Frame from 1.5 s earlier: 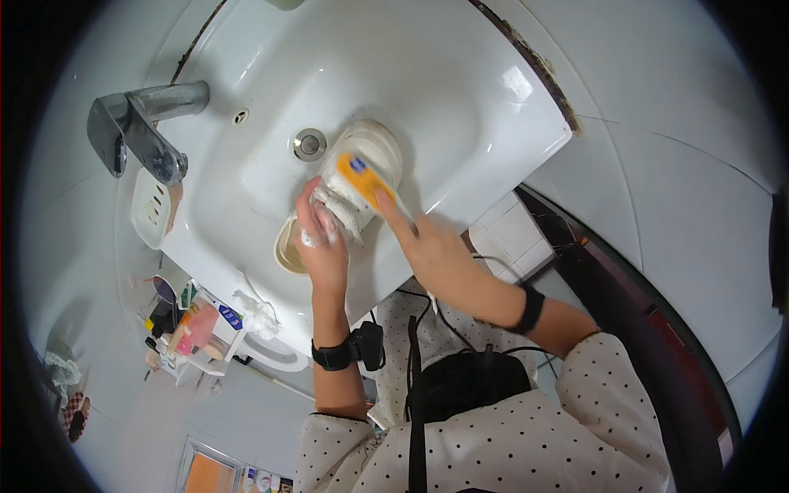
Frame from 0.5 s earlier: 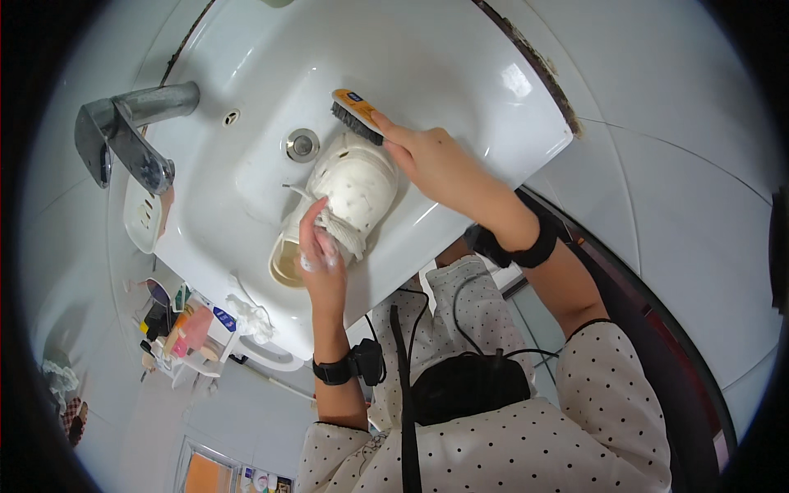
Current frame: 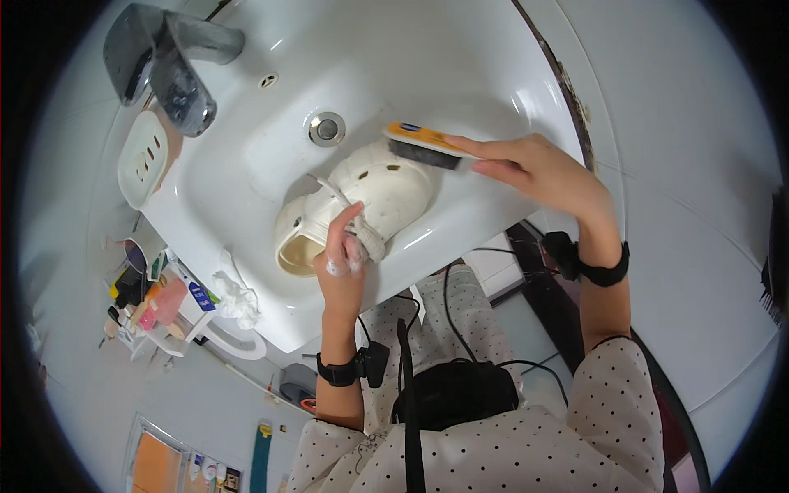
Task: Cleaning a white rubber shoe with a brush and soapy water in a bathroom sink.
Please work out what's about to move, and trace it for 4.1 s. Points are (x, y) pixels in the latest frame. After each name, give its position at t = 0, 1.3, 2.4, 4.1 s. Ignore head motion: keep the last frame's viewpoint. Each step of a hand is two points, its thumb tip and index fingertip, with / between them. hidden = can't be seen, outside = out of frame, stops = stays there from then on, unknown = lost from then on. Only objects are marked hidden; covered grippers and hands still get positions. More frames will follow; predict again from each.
white rubber clog shoe: (357, 201) (356, 206) (362, 173) (344, 179)
orange and white scrub brush: (432, 145) (377, 145) (433, 123) (408, 155)
left hand: (353, 243)/(358, 208) (360, 230)/(364, 199) (324, 165)/(341, 153) (300, 148)/(319, 144)
right hand: (469, 164)/(444, 140) (419, 162)/(400, 149) (448, 147)/(440, 126) (418, 214)/(424, 159)

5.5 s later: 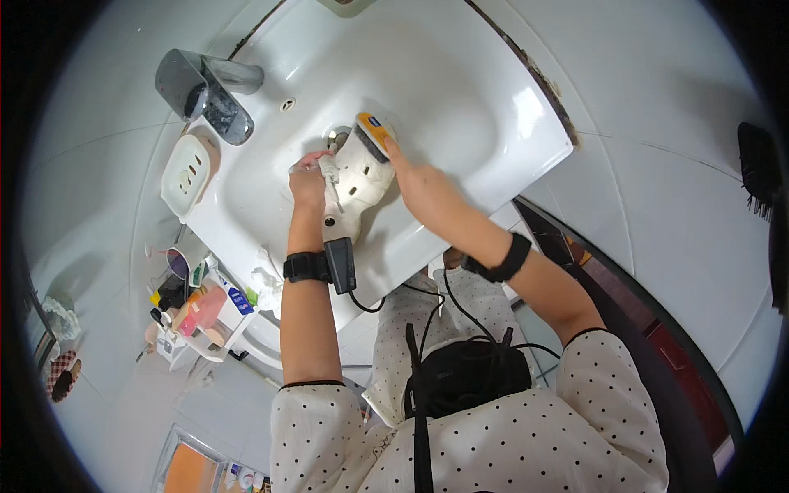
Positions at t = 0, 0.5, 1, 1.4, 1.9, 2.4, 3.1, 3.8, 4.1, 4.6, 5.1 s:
orange and white scrub brush: (376, 139) (399, 163) (392, 140) (376, 164) (387, 91) (289, 70) (355, 79) (347, 87) (344, 90) (339, 94) (320, 118)
left hand: (319, 157)/(333, 154) (314, 163)/(327, 157) (317, 157)/(330, 154) (314, 155)/(328, 149) (262, 159)/(279, 133) (235, 211)/(240, 190) (279, 126)/(284, 107) (255, 119)/(275, 109) (277, 99)/(290, 87) (305, 90)/(305, 84) (284, 122)/(302, 113)
right hand: (409, 182)/(392, 138) (421, 198)/(420, 173) (420, 185)/(412, 144) (419, 201)/(396, 165) (413, 130)/(403, 130) (282, 115)/(278, 95) (348, 97)/(346, 76) (271, 124)/(283, 129) (302, 104)/(315, 103) (326, 76)/(336, 75) (310, 103)/(318, 113)

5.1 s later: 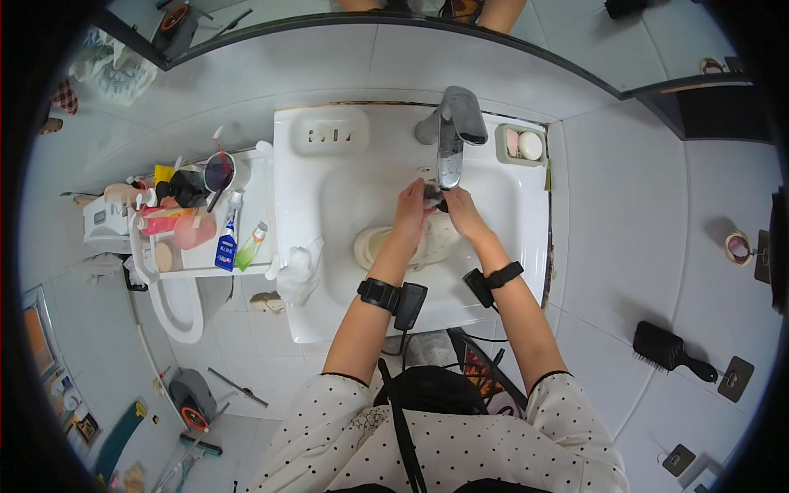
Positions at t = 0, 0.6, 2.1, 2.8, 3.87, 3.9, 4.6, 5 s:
white rubber clog shoe: (419, 245) (419, 245) (411, 213) (447, 208) (416, 212) (415, 212) (440, 205) (433, 214)
orange and white scrub brush: (436, 197) (449, 197) (460, 202) (501, 213) (463, 212) (464, 212) (483, 227) (484, 222)
left hand: (419, 178)/(433, 185) (432, 190)/(437, 193) (394, 217)/(386, 199) (435, 205)/(428, 187) (383, 203)/(372, 193) (379, 202)/(370, 193) (415, 197)/(415, 186) (407, 209)/(407, 200)
right hand: (444, 186)/(434, 191) (453, 181)/(448, 186) (443, 205)/(458, 198) (481, 215)/(496, 207) (444, 212)/(460, 202) (445, 212)/(462, 202) (465, 222)/(486, 207) (459, 219)/(475, 202)

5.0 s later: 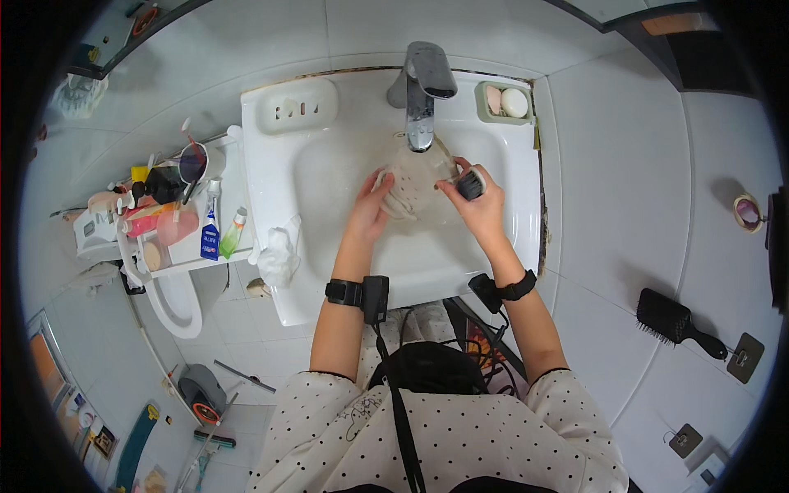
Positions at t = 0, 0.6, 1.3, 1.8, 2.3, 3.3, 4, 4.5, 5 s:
white rubber clog shoe: (415, 180) (410, 186) (433, 176) (413, 189) (418, 182) (360, 169) (359, 178) (362, 180) (367, 173)
orange and white scrub brush: (470, 185) (463, 164) (501, 204) (478, 191) (485, 176) (513, 212) (483, 205) (432, 177) (428, 174)
left hand: (388, 176)/(389, 168) (382, 187)/(376, 178) (430, 196)/(382, 151) (411, 197)/(364, 153) (413, 185)/(397, 152) (343, 190)/(352, 183) (361, 200)/(369, 189) (364, 204)/(375, 190) (359, 196)/(366, 192)
right hand: (442, 183)/(458, 164) (438, 168)/(448, 156) (475, 210)/(496, 177) (455, 197)/(472, 169) (466, 176)/(478, 163) (500, 198)/(505, 202) (467, 207)/(473, 198) (418, 186)/(424, 171) (411, 184)/(414, 176)

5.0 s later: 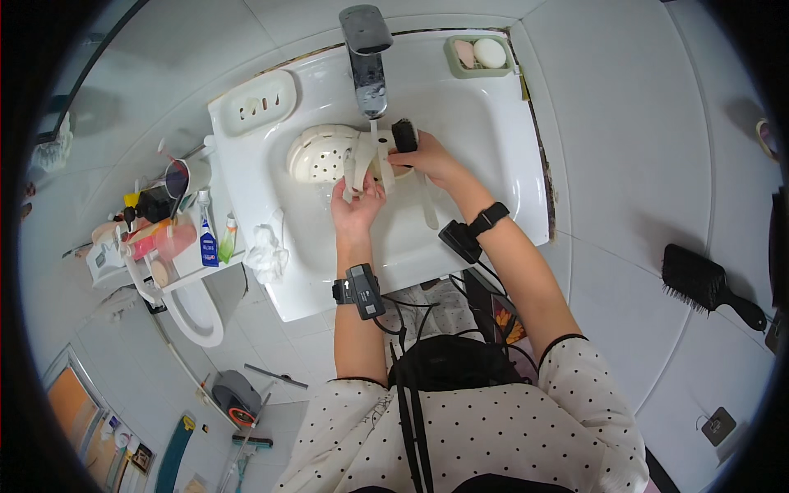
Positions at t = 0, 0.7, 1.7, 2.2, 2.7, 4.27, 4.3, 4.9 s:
white rubber clog shoe: (345, 155) (354, 156) (348, 155) (372, 161) (334, 165) (358, 195) (363, 194) (392, 181)
orange and white scrub brush: (408, 144) (398, 134) (388, 133) (425, 156) (439, 154) (511, 60) (507, 57) (496, 38)
left hand: (343, 180)/(351, 176) (362, 166)/(371, 172) (367, 154)/(372, 152) (360, 162)/(385, 156) (346, 189)/(355, 173) (345, 228)/(318, 190) (350, 224)/(325, 187) (371, 205)/(361, 189)
right hand: (390, 158)/(394, 150) (378, 149)/(377, 134) (370, 143)/(378, 132) (404, 171)/(407, 160) (414, 171)/(422, 159) (511, 84)/(525, 63) (512, 77)/(523, 57) (497, 55)/(507, 39)

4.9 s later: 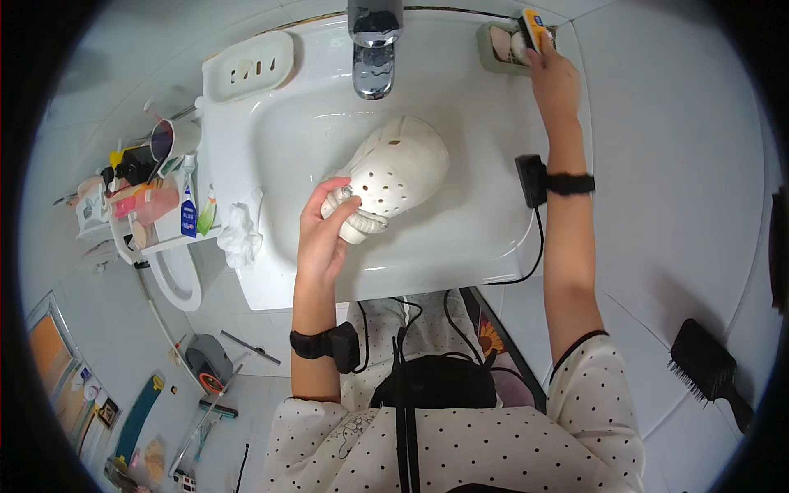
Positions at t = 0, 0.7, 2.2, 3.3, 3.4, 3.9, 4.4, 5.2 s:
white rubber clog shoe: (386, 177) (394, 155) (393, 187) (406, 194) stops
orange and white scrub brush: (536, 35) (380, 142) (416, 207) (420, 232) (426, 214) (465, 192) (418, 221) (423, 191)
left hand: (357, 201)/(349, 181) (377, 184)/(363, 156) (390, 195)/(382, 169) (400, 203)/(396, 176) (403, 205)/(398, 177) (408, 206)/(400, 175) (398, 203)/(394, 176) (399, 206)/(394, 177)
right hand: (534, 53)/(548, 38) (404, 183)/(395, 147) (425, 238)/(426, 207) (414, 257)/(426, 233) (419, 246)/(432, 222) (456, 225)/(472, 200) (415, 249)/(424, 223) (415, 227)/(429, 198)

